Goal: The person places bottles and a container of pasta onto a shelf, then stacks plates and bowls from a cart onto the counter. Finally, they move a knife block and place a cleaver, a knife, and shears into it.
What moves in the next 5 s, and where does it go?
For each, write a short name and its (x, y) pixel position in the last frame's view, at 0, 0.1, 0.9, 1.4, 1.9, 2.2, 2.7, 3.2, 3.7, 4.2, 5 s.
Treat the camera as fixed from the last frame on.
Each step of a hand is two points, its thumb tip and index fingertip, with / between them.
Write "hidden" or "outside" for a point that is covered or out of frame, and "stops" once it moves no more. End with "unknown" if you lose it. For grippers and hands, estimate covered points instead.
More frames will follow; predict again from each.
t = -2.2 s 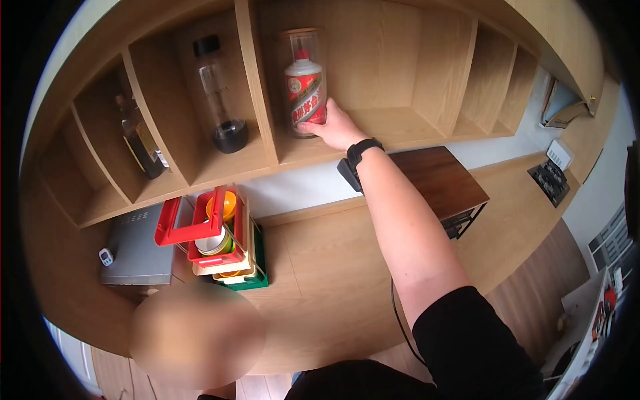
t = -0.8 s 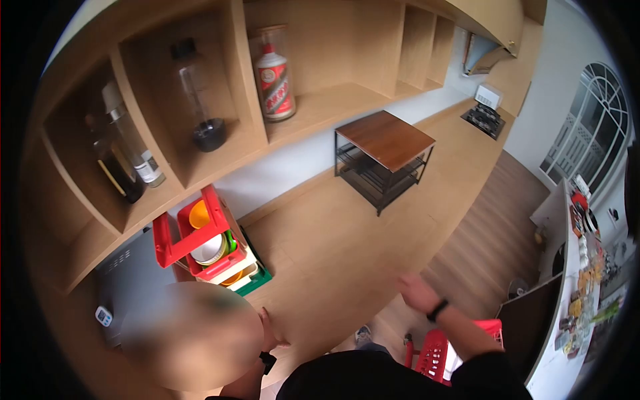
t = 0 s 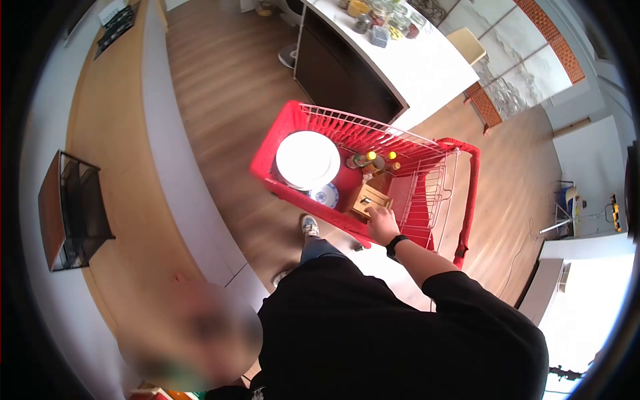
green-label sauce bottle with yellow cap: (360, 160) (360, 160) (359, 143) (339, 152) (200, 258) (140, 311) (159, 336) stops
glass bottle with yellow-orange label: (381, 161) (381, 161) (381, 161) (381, 161) (375, 158) (375, 157) (352, 139) (143, 278) (117, 303) (126, 284) hidden
left hand: (210, 293)/(176, 273) (214, 291)/(178, 270) (232, 214)/(216, 202) (326, 188)/(316, 160) (232, 253)/(206, 248) (171, 295)/(154, 304) (168, 319)/(160, 333) (227, 355)/(211, 363) stops
right hand: (369, 221)/(369, 213) (374, 206)/(375, 196) (365, 147)/(372, 145) (365, 145)/(359, 129) (381, 157)/(389, 156) (384, 149)/(391, 152) (381, 116)/(391, 117) (132, 258)/(133, 239) (104, 299)/(99, 285) (137, 296)/(121, 277) unknown

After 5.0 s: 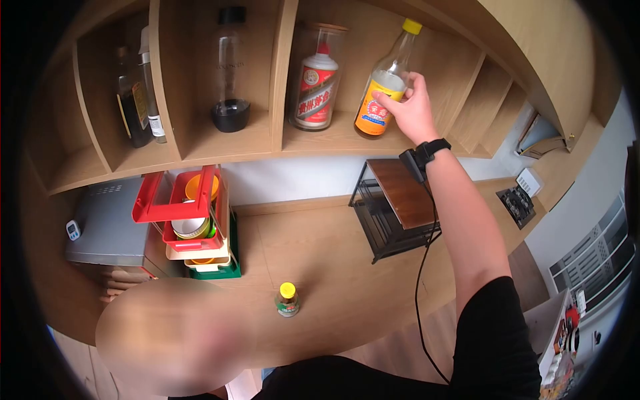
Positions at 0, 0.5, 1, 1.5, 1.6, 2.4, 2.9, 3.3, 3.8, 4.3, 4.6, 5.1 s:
green-label sauce bottle with yellow cap: (288, 301) (288, 301) (288, 301) (291, 293) (308, 277) (405, 92) stops
glass bottle with yellow-orange label: (384, 88) (364, 82) (361, 88) stops
right hand: (378, 92)/(399, 78) (364, 85)/(371, 76) (353, 186)/(363, 170) (285, 309)/(295, 284) (296, 299)/(303, 272) (391, 112)/(403, 103) (382, 126)/(398, 122) (397, 144)/(406, 137) (383, 384)/(385, 373) outside outside outside

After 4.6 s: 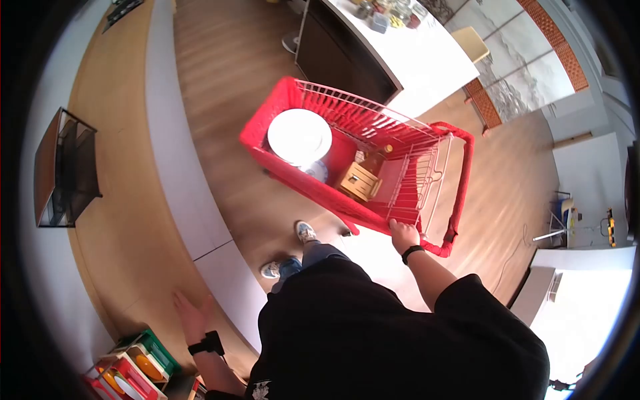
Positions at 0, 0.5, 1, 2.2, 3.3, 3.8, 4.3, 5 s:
clear pasta container: (371, 164) (371, 164) (371, 164) hidden (247, 253) hidden hidden hidden
red shopping cart: (358, 165) (357, 160) (342, 160) stops
left hand: (208, 301)/(175, 290) (202, 291)/(168, 269) (194, 285)/(164, 264) (196, 282)/(168, 262) (245, 379)/(163, 358) unknown
right hand: (395, 229)/(395, 228) (391, 228)/(394, 227) (374, 191)/(379, 190) (379, 178)/(382, 182) (220, 348)/(230, 346) (188, 330)/(177, 323) (280, 216)/(287, 205) (321, 233)/(321, 226)

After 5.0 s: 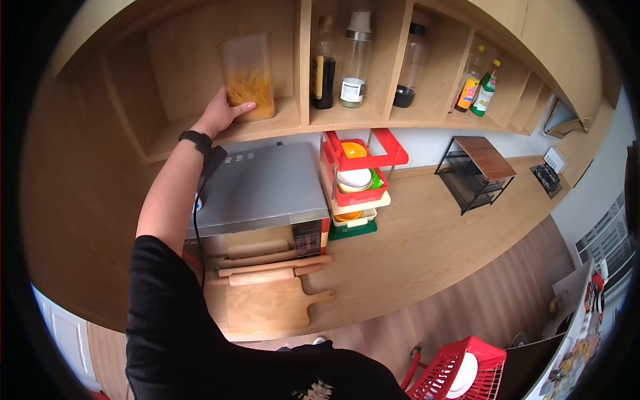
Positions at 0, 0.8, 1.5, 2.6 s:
left hand: (252, 103)/(239, 89) (396, 314)/(414, 295) (373, 329)/(386, 320) (385, 335)/(391, 329)
right hand: (405, 397)/(407, 397) outside outside outside

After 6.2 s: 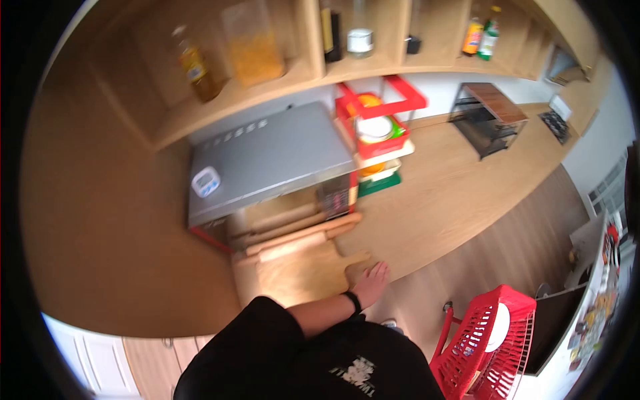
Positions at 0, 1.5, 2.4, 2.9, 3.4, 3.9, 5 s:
wooden knife block: (472, 378) (472, 378) (472, 378) (451, 382) (459, 382) (468, 384) (516, 209)
left hand: (380, 285)/(386, 269) (417, 275)/(434, 250) (429, 254)/(446, 230) (430, 256)/(446, 231) (432, 261)/(446, 233) (438, 259)/(450, 236) (417, 236)/(415, 197)
right hand: outside (465, 389)/(466, 388) (474, 385)/(472, 388) (455, 393)/(447, 398) (452, 389)/(451, 389) (465, 399)/(471, 399) (542, 205)/(543, 214)

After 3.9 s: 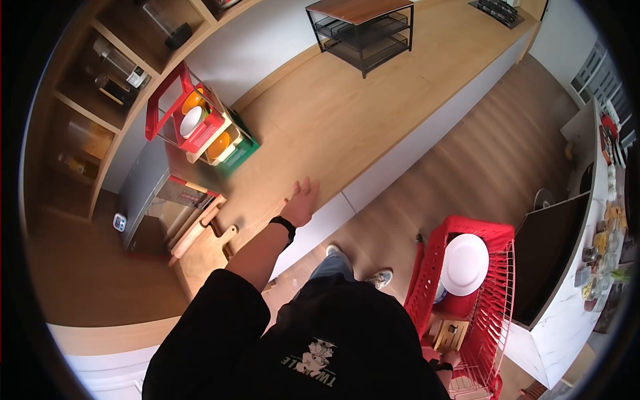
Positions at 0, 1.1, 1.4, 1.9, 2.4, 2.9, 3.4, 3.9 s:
wooden knife block: (448, 334) (360, 120) (325, 102) (315, 69) (341, 107) (321, 72) (311, 64) (303, 44)
left hand: (309, 214)/(317, 184) (280, 196)/(267, 157) (266, 190)/(263, 149) (272, 188)/(264, 148) (271, 186)/(266, 147) stops
right hand: (444, 353)/(454, 353) (401, 109)/(412, 122) (348, 79)/(359, 85) (324, 47)/(327, 43) (350, 143)/(350, 125) (342, 99)/(346, 94) (315, 99)/(345, 78) (309, 73)/(336, 51)

